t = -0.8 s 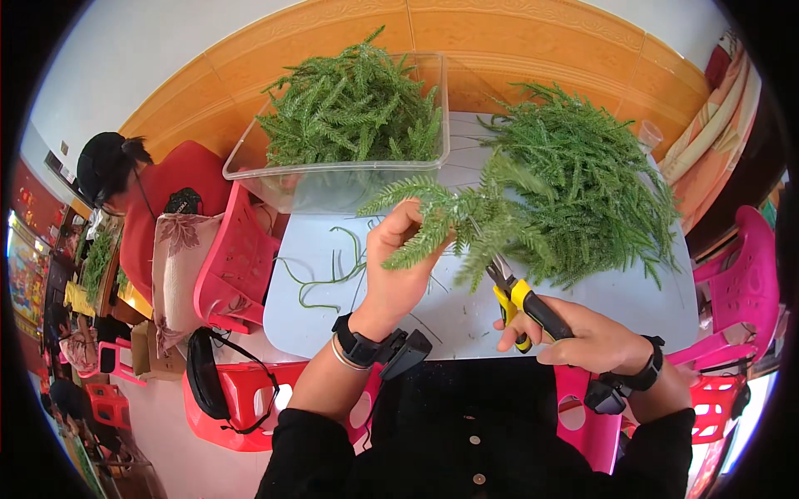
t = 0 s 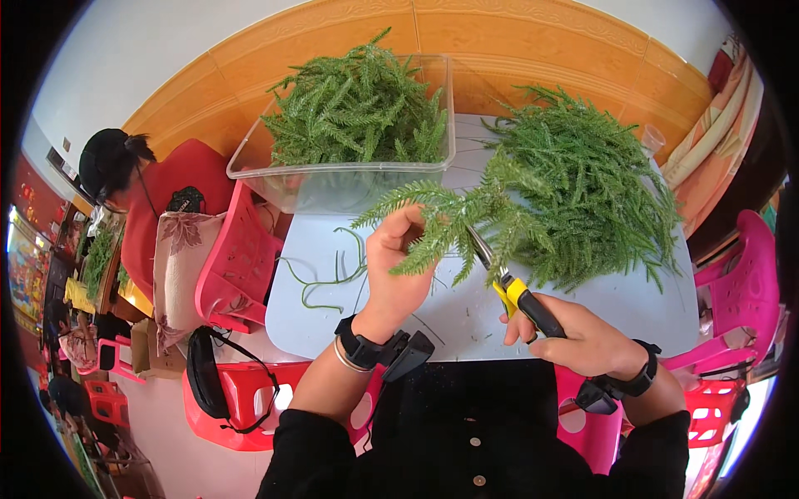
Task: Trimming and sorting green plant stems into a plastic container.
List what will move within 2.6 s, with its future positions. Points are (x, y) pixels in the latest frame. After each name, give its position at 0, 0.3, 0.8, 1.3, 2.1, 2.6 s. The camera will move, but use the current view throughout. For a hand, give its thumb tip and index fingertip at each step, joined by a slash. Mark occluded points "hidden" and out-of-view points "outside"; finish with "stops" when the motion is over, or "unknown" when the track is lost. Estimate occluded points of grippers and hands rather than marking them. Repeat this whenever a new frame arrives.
green branched plant sprig: (459, 215) (456, 203) (439, 181) (432, 177) (435, 176) hidden
left hand: (443, 236)/(440, 215) (446, 232)/(439, 219) (445, 226)/(443, 211) (444, 218)/(441, 208) (455, 219)/(452, 215) unknown
right hand: (538, 350)/(527, 337) (537, 342)/(525, 334) (545, 321)/(540, 314) (540, 333)/(519, 309) (516, 336)/(513, 322) (512, 331)/(511, 320)

